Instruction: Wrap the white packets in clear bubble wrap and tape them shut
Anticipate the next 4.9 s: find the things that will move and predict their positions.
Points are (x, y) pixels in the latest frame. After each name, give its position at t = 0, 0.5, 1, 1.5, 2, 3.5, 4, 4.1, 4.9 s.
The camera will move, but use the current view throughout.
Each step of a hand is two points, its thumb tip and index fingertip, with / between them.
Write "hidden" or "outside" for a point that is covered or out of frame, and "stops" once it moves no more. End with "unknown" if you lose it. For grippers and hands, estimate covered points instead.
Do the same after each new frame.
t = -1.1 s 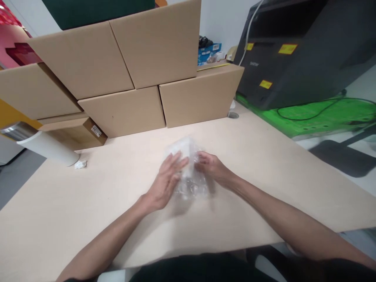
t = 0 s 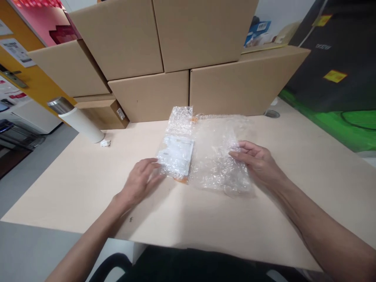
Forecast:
clear bubble wrap sheet: (203, 153) (205, 154) (195, 154) (197, 155) (193, 157) (203, 156) (202, 156) (212, 157) (219, 147)
white packet with yellow dots: (176, 156) (177, 156) (178, 161) (177, 162) hidden (177, 162) (178, 156) (193, 157) (216, 154)
left hand: (161, 174)/(162, 167) (176, 181)/(179, 170) (122, 177)/(111, 170) (160, 168)/(156, 175) unknown
right hand: (230, 153)/(233, 151) (229, 155)/(233, 151) (234, 153)/(239, 147) (233, 157)/(235, 152) (235, 152)/(237, 143) (189, 161)/(187, 165) (188, 154)/(185, 162) (200, 154)/(193, 159) (224, 144)/(234, 148)

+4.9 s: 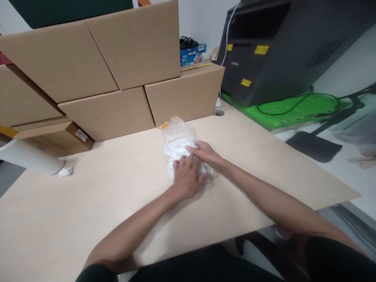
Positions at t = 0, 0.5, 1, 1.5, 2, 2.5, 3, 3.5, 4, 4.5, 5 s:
clear bubble wrap sheet: (183, 150) (182, 150) (180, 180) (171, 169) (170, 169) (170, 170) (170, 169) (166, 169) (166, 166) stops
white packet with yellow dots: (183, 157) (181, 158) (181, 181) (170, 166) (170, 165) (171, 167) (170, 166) (168, 166) stops
left hand: (206, 173)/(201, 157) (203, 177)/(199, 160) (151, 171)/(159, 146) (155, 157)/(145, 149) (165, 181)/(155, 152) (164, 183)/(156, 153) (162, 190)/(154, 154) (159, 187)/(154, 153) (159, 185)/(157, 152) (162, 185)/(156, 153) (162, 187)/(159, 156)
right hand: (186, 147)/(195, 149) (179, 146)/(182, 143) (171, 153)/(176, 144) (165, 153)/(169, 140) (177, 173)/(169, 145) (178, 176)/(171, 148) (176, 178)/(173, 150) (171, 180)/(172, 150) (176, 181)/(174, 149) (170, 185)/(168, 155) (174, 186)/(168, 157)

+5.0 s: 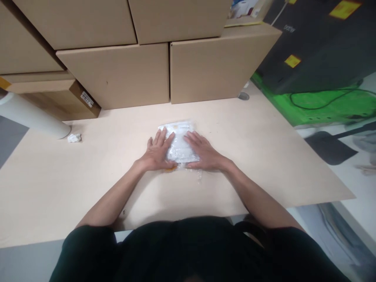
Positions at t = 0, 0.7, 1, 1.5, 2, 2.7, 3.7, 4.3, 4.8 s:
clear bubble wrap sheet: (179, 146) (181, 146) (186, 144) (170, 157) (176, 165) (175, 163) hidden (172, 150) (170, 150)
white packet with yellow dots: (179, 144) (178, 144) (179, 139) (148, 159) (153, 169) (157, 172) (125, 174) stops
left hand: (174, 165)/(173, 134) (188, 171)/(192, 149) (170, 144)/(176, 134) (123, 172)/(94, 162) (102, 181)/(100, 175) (135, 176)/(134, 182) (102, 186)/(103, 192) (104, 188)/(104, 195) (104, 188)/(101, 187)
right hand: (186, 166)/(182, 137) (201, 143)/(199, 134) (208, 139)/(206, 130) (222, 133)/(218, 126) (227, 131)/(224, 128) (225, 135)/(223, 131) unknown

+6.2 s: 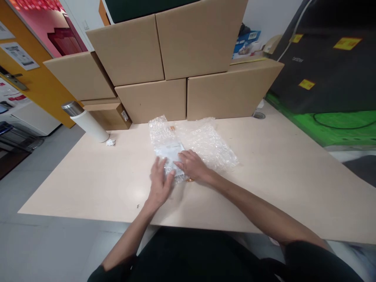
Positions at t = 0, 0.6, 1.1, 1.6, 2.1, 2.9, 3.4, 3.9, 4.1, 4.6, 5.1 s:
clear bubble wrap sheet: (191, 146) (199, 142) (204, 138) (205, 139) (214, 165) (201, 161) (196, 154) (197, 155) (200, 156) (199, 156) (202, 151)
white packet with yellow dots: (171, 159) (195, 146) (207, 146) (207, 146) (217, 164) (200, 157) (197, 147) (198, 147) (199, 148) (199, 149) (202, 146)
left hand: (173, 171)/(166, 158) (203, 156)/(199, 141) (219, 166)/(219, 155) (216, 166)/(217, 154) (205, 160)/(198, 136) (187, 140)/(176, 135) (204, 161)/(190, 138) (193, 158)/(187, 136) (191, 165)/(188, 136) (189, 167)/(188, 137) (197, 165)/(191, 136)
right hand: (175, 161)/(176, 160) (202, 149)/(201, 142) (211, 135)/(214, 137) (206, 127)/(209, 126) (212, 133)/(220, 123) (201, 144)/(203, 134) (200, 144)/(204, 130) (203, 156)/(201, 133) (209, 164)/(206, 135) (209, 164)/(205, 136) (211, 148)/(212, 130)

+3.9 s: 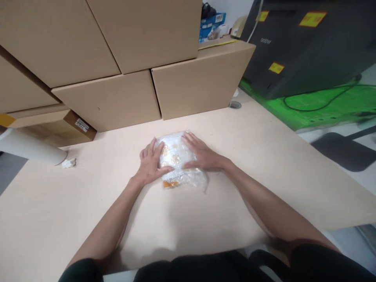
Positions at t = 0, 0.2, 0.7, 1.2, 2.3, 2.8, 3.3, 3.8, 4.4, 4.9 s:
clear bubble wrap sheet: (179, 160) (180, 159) (180, 160) (184, 160) (153, 162) (158, 181) (166, 187) (152, 191) (160, 182) (162, 182)
white packet with yellow dots: (177, 155) (178, 156) (178, 156) (180, 153) (136, 167) (136, 181) (139, 195) (142, 205) stops
left hand: (173, 168)/(164, 142) (172, 177)/(164, 142) (170, 179)/(165, 143) (178, 177)/(166, 142) (118, 170)/(124, 166) (113, 196)/(110, 187) (138, 227)/(131, 209) (61, 244)/(29, 247) (112, 213)/(116, 226) (127, 207)/(126, 214)
right hand: (183, 165)/(179, 137) (191, 173)/(183, 138) (191, 173)/(183, 139) (191, 155)/(190, 131) (196, 139)/(197, 132) (201, 138)/(202, 136) unknown

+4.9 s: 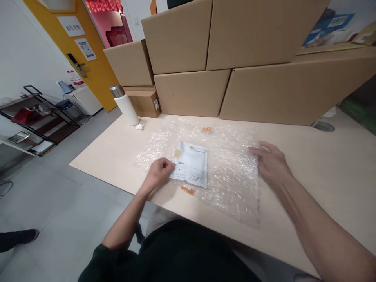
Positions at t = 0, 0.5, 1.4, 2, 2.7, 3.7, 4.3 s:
white packet with yellow dots: (190, 164) (161, 156) (166, 162) (165, 163) (163, 160) (166, 159) (170, 158)
left hand: (174, 164)/(170, 169) (146, 153)/(143, 157) (149, 163)/(148, 168) (149, 165)/(149, 170) (149, 165)/(149, 169) (149, 165)/(152, 167) (155, 163)/(153, 159)
right hand: (248, 150)/(259, 142) (249, 150)/(259, 142) (256, 142)/(266, 136) (203, 151)/(205, 148) (176, 158)/(180, 153) (182, 160)/(183, 159) (188, 160)/(187, 159)

